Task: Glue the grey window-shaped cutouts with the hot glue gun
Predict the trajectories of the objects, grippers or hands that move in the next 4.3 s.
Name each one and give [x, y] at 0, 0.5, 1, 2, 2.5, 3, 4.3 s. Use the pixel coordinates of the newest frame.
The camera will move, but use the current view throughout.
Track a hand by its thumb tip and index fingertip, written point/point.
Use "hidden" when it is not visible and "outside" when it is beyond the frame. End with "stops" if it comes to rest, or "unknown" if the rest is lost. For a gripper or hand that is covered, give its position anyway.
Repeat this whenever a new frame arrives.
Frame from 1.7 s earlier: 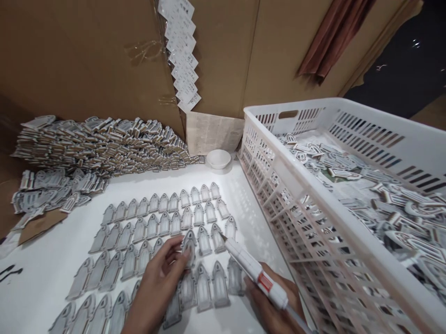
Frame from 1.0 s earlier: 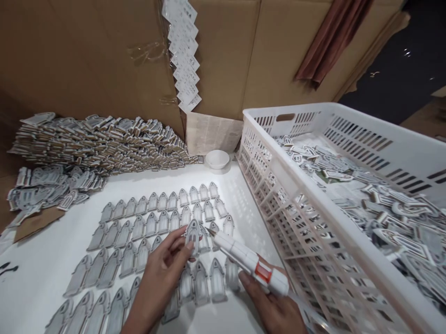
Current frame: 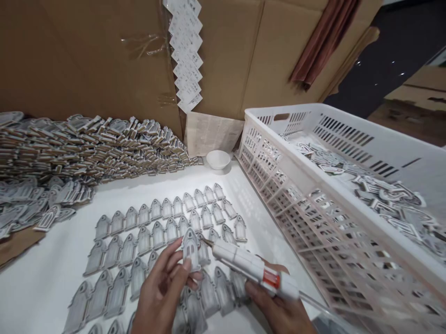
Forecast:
white hot glue gun: [252, 267] hidden hidden outside outside outside outside
grey window-shaped cutout: [191, 250] [185, 248] [182, 249] [166, 303] [158, 315] [151, 327] [160, 306]
left hand: [187, 254]/[178, 241] [187, 247]/[176, 238] [186, 249]/[173, 238] outside/[142, 311] outside outside outside/[144, 323]

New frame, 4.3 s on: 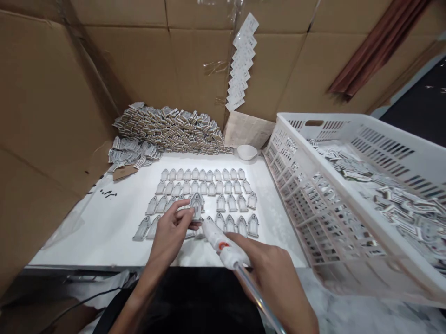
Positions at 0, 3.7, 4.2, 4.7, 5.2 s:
white hot glue gun: [223, 245] hidden [272, 194] [273, 196] hidden
folded newspaper: [249, 132] [243, 116] [249, 124] stops
grey window-shaped cutout: [197, 208] [212, 202] stops
left hand: [196, 207]/[191, 203] [231, 121]/[228, 118] [241, 123]/[238, 122] [235, 121]/[232, 118] [234, 118]/[230, 115]

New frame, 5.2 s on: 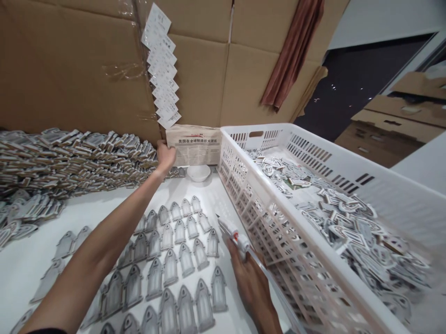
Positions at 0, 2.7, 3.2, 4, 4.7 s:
white hot glue gun: hidden [226, 252] [232, 253] [241, 255] [243, 259]

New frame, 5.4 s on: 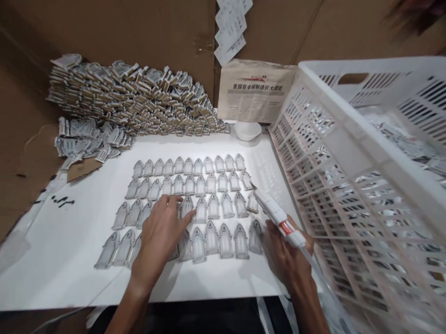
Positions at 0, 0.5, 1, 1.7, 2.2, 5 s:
white hot glue gun: [272, 218] [263, 218] [251, 220] [242, 224] [239, 234] [279, 227]
grey window-shaped cutout: [187, 208] [204, 196] [206, 200] [205, 203] [190, 209] [184, 216]
left hand: [188, 211]/[180, 204] [206, 194]/[198, 187] [210, 201]/[203, 191] [206, 209]/[204, 195] [188, 209]/[186, 200] [165, 213]/[165, 207]

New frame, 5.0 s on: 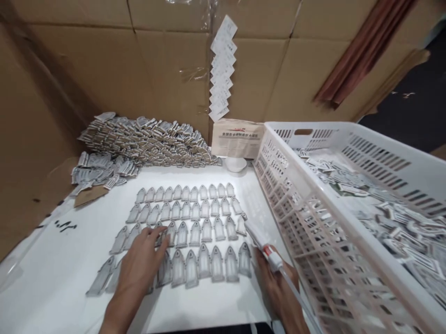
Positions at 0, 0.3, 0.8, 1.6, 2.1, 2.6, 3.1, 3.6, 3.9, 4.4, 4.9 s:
white hot glue gun: [264, 246] [264, 247] [219, 259] [216, 264] [219, 280] [218, 284] [233, 274] [244, 265] [241, 271] [207, 273] [211, 270]
grey window-shaped cutout: [171, 233] [172, 232] [183, 238] [183, 248] [186, 252] [185, 254] [168, 239] [172, 232] stops
grey window-shaped cutout: hidden hidden [155, 237] [155, 237] [155, 237] [155, 237] [155, 237] [155, 237] [156, 237] [173, 247] [174, 253]
left hand: [165, 233]/[164, 229] [172, 232]/[166, 228] [183, 240]/[178, 240] [182, 251]/[178, 247] [187, 254]/[181, 250] [187, 256]/[179, 252] [170, 241]/[162, 241] [161, 235]/[155, 229] [164, 237]/[157, 228] [177, 249]/[171, 246] [179, 256]/[172, 251]
right hand: [259, 250]/[254, 260] [255, 253]/[258, 264] [219, 269]/[219, 281] [212, 273]/[213, 281] [216, 290]/[226, 309] [216, 295]/[223, 311] [236, 288]/[228, 277] [242, 277]/[239, 272] [236, 279]/[232, 274] [203, 282]/[206, 294] [205, 280]/[211, 292]

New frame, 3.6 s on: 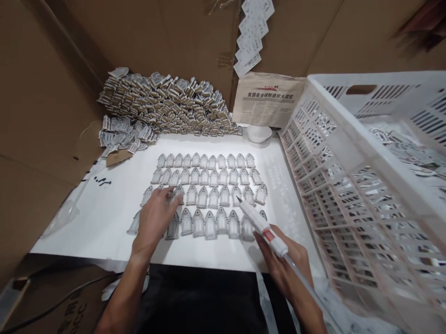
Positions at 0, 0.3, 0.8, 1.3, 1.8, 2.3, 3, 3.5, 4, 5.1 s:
white hot glue gun: [262, 227] [259, 231] [226, 229] [230, 227] [240, 232] [230, 236] [217, 249] [270, 208] [263, 204] [263, 207]
grey window-shaped cutout: [178, 194] [178, 195] [196, 203] [197, 209] [201, 204] [198, 207] [196, 209] [181, 194] stops
grey window-shaped cutout: [166, 197] [166, 197] [166, 197] [166, 197] [166, 197] [166, 197] [166, 197] [166, 196] [166, 195] [189, 189]
left hand: [181, 195]/[176, 190] [184, 197]/[178, 189] [198, 207]/[192, 204] [201, 212]/[193, 209] [201, 208]/[195, 208] [200, 209]/[194, 208] [197, 208]/[190, 209] [178, 190]/[177, 196] [169, 192]/[163, 190] [192, 188]/[182, 184]
right hand: [259, 236]/[256, 232] [253, 237]/[249, 233] [223, 235]/[225, 245] [224, 234]/[229, 244] [237, 240]/[238, 249] [227, 243]/[230, 254] [225, 259]/[220, 249] [266, 213]/[264, 209] [261, 208]/[257, 211] [261, 212]/[258, 220]

